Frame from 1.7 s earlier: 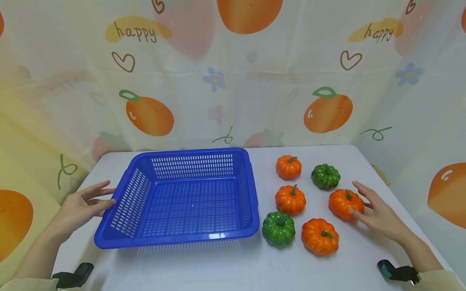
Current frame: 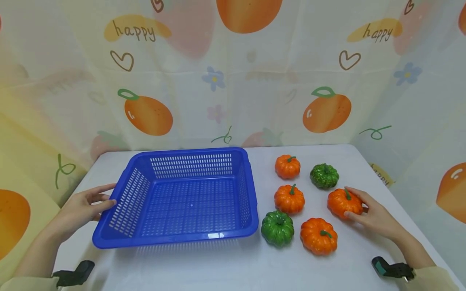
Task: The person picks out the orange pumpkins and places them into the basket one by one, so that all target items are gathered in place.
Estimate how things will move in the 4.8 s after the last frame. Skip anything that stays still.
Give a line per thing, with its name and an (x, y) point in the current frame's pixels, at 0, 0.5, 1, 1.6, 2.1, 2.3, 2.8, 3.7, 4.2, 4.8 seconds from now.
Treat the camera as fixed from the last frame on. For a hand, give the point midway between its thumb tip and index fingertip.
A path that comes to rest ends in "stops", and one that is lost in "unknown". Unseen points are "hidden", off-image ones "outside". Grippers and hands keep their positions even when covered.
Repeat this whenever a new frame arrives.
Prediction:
orange toy pumpkin: (344, 204) (344, 200) (344, 185) (332, 176) (322, 169) (317, 167) (300, 163) (267, 158) (249, 156) (219, 158)
right hand: (339, 199) (338, 197) (337, 183) (327, 172) (316, 166) (310, 164) (294, 161) (261, 155) (242, 153) (211, 154)

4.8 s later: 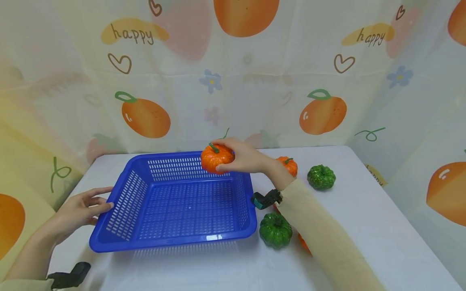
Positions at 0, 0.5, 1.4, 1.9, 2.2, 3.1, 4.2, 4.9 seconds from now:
orange toy pumpkin: (217, 159) (199, 168) (181, 184) (175, 192) (172, 193) (162, 194) stops
right hand: (210, 156) (193, 165) (175, 181) (169, 189) (167, 190) (159, 189) (162, 172) (181, 160)

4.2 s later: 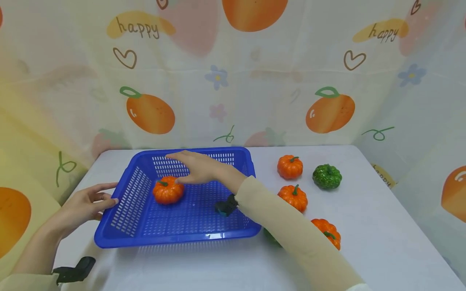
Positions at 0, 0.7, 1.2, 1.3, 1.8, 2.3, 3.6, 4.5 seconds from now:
right hand: (167, 169) (186, 158) (212, 157) (217, 157) (248, 166) (276, 182) (312, 226) (314, 233)

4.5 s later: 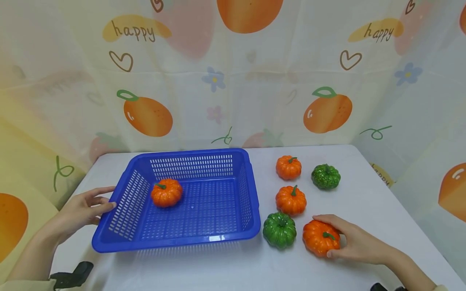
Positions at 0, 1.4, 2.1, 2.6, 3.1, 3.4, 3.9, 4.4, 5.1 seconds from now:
orange toy pumpkin: (321, 238) (317, 214) (307, 200) (296, 187) (281, 175) (276, 168) (264, 163) (249, 159) (226, 161)
right hand: (313, 234) (309, 213) (300, 198) (290, 184) (276, 173) (270, 166) (257, 161) (243, 157) (220, 158)

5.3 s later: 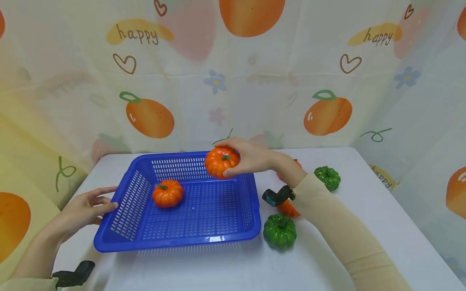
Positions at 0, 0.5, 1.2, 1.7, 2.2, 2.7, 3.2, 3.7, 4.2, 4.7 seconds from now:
orange toy pumpkin: (222, 162) (214, 167) (207, 175) (206, 180) (207, 185) (209, 188) stops
right hand: (215, 160) (208, 164) (201, 172) (200, 178) (201, 181) (202, 185) (203, 187) (203, 186) (201, 184) (199, 181)

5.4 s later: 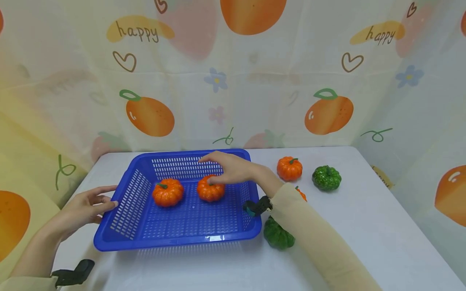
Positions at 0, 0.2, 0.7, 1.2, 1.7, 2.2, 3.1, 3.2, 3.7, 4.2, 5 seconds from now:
right hand: (200, 172) (201, 169) (215, 165) (238, 164) (258, 168) (278, 171) (291, 184) (291, 186) (289, 193) (288, 196) (288, 197)

